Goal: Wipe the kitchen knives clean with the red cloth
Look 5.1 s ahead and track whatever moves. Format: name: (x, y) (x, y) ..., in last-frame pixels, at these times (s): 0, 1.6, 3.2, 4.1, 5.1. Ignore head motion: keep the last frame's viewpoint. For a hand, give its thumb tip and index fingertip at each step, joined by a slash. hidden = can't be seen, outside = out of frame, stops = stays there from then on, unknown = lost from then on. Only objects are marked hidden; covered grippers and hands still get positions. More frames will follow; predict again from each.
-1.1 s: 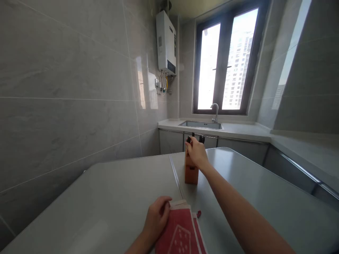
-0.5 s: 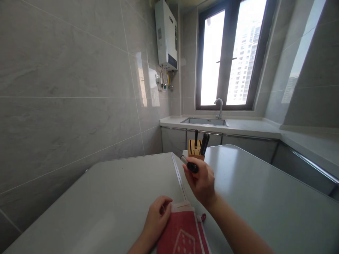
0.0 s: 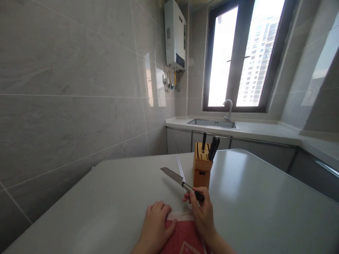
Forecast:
black-handled kitchen knife: (181, 183) (160, 196) hidden (174, 205) (183, 195)
red and white cloth: (183, 237) (183, 237) (179, 226) (178, 202) (176, 205)
left hand: (173, 220)/(173, 215) (166, 202)/(169, 199) unknown
right hand: (192, 194)/(194, 191) (166, 223)/(165, 223) (181, 215)/(180, 212) (189, 192)/(187, 185) (177, 207)/(179, 200)

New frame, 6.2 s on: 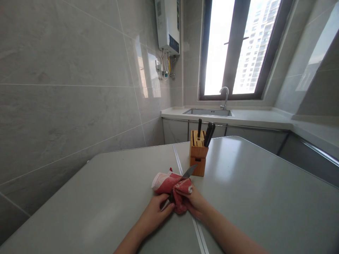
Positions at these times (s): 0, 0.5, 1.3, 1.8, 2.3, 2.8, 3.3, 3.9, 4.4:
black-handled kitchen knife: (181, 180) (175, 185) (169, 182) (167, 176) (175, 181) (179, 181) (174, 184) stops
red and white cloth: (174, 188) (179, 188) (183, 183) (183, 183) (180, 188) (176, 194) (177, 193) (182, 187) (185, 185)
left hand: (175, 204)/(173, 207) (167, 196)/(167, 197) (162, 189)/(159, 189) (158, 186)/(157, 187) (164, 190)/(163, 192) (163, 190)/(167, 191) (164, 191)/(163, 195) stops
right hand: (178, 189)/(177, 182) (184, 179)/(183, 175) (196, 169)/(195, 168) (196, 169)/(194, 168) unknown

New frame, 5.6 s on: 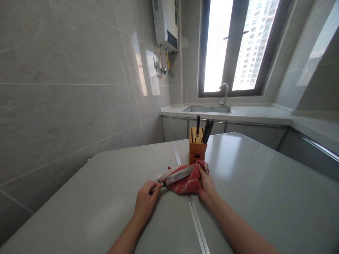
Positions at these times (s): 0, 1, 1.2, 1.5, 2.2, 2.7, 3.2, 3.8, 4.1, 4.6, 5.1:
black-handled kitchen knife: (173, 179) (176, 180) (176, 181) (178, 177) (178, 180) (179, 180) stops
red and white cloth: (185, 181) (178, 188) (177, 189) (176, 190) (175, 191) stops
left hand: (161, 185)/(161, 189) (166, 190)/(166, 194) (167, 192)/(167, 194) (169, 194)/(171, 192) (170, 194)/(169, 194) (169, 194)/(170, 192) (169, 195)/(171, 192) (172, 197)/(173, 193) (171, 198)/(170, 198) (171, 198)/(172, 195) (170, 197)/(171, 195)
right hand: (198, 164)/(199, 163) (183, 174)/(185, 171) (182, 175)/(184, 172) (176, 182)/(178, 178) (173, 191)/(178, 173) (173, 190)/(175, 175) (174, 187)/(174, 174) (173, 191)/(172, 186) stops

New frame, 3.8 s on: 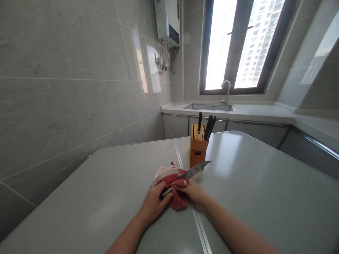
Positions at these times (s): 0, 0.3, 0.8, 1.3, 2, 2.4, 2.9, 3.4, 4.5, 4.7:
left hand: (173, 193)/(174, 188) (172, 193)/(171, 193) (172, 194)/(173, 191) (171, 192)/(172, 190) (171, 192)/(173, 189) (170, 191)/(173, 189) (171, 191)/(173, 188) (170, 190)/(165, 193) (169, 189)/(169, 195) (170, 190)/(170, 195)

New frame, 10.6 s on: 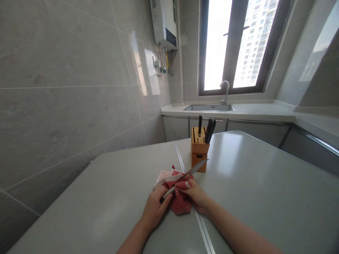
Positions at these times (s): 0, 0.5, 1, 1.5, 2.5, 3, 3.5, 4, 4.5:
black-handled kitchen knife: (182, 179) (180, 176) (184, 180) (191, 176) (195, 178) (190, 172) (189, 172) (187, 171) (186, 170)
left hand: (172, 195)/(176, 187) (170, 193)/(174, 187) (174, 196)/(178, 196) (169, 190)/(170, 196) (171, 192)/(171, 205) (175, 196)/(178, 200) (170, 191)/(173, 191) (168, 189)/(170, 188) (174, 194)/(174, 200)
right hand: (177, 188)/(176, 187) (178, 187)/(177, 181) (174, 197)/(174, 190) (178, 185)/(177, 181) (175, 199)/(174, 185) (175, 194)/(177, 186) (178, 186)/(179, 180) (182, 180)/(182, 174) (183, 180)/(184, 177)

